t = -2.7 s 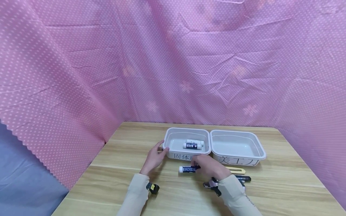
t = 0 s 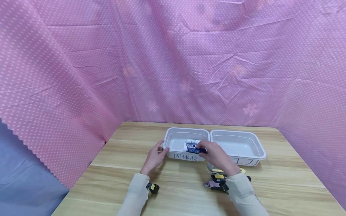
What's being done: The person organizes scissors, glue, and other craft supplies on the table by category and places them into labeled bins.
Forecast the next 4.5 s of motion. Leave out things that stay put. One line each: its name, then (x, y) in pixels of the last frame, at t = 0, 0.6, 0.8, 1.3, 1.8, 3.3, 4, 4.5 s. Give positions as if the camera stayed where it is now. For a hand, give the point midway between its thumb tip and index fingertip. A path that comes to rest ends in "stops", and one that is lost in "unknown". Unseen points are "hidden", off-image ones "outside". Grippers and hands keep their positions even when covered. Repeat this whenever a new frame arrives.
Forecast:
right hand: (195, 152) (199, 150) (200, 149) (200, 150) (201, 150) (203, 154) (220, 173) (228, 182)

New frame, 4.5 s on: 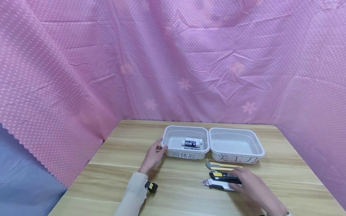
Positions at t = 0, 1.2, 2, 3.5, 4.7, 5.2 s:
white and black utility knife: (222, 185) (222, 185) (222, 186) (222, 187) (218, 173) (216, 162)
right hand: (225, 180) (229, 187) (228, 189) (228, 191) (223, 176) (220, 164)

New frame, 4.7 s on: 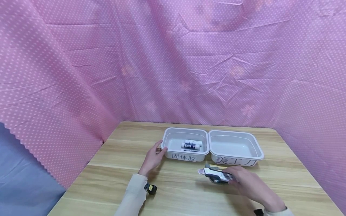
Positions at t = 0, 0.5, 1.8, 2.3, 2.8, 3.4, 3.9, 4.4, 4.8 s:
white and black utility knife: (218, 175) (216, 163) (225, 138) (226, 137) (228, 142) (228, 148) (227, 151) stops
right hand: (223, 177) (220, 166) (231, 142) (231, 140) (232, 146) (233, 151) (232, 150) (230, 147) (226, 150)

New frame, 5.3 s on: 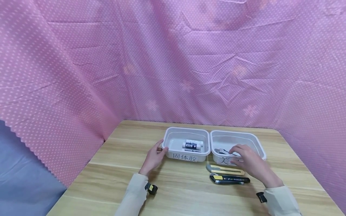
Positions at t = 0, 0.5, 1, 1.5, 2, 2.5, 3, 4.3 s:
black utility knife with yellow slider: (230, 179) (230, 179) (230, 179) (230, 179) (230, 178) (230, 179) (230, 179) (230, 169)
right hand: (226, 158) (225, 168) (227, 178) (228, 180) (228, 182) (228, 183) (227, 184) (228, 174)

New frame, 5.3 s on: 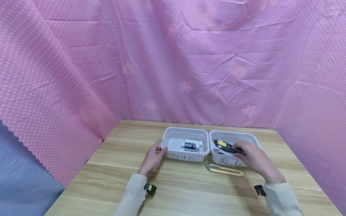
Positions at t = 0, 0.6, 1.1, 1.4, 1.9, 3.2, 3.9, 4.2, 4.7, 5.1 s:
right hand: (231, 152) (231, 149) (231, 149) (231, 150) (230, 153) (228, 148) (225, 148) (224, 151) (223, 158) (223, 165)

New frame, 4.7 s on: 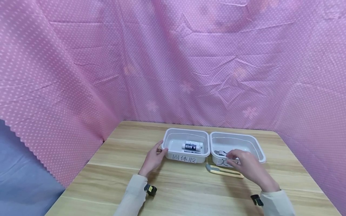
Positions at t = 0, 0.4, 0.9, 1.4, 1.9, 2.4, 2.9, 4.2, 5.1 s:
pale yellow utility knife with gray tip: (225, 172) (225, 172) (225, 172) (225, 171) (225, 171) (225, 173) (222, 173) (221, 161) (226, 149)
right hand: (224, 159) (223, 166) (225, 172) (227, 175) (228, 177) (228, 178) (225, 177) (225, 165) (229, 152)

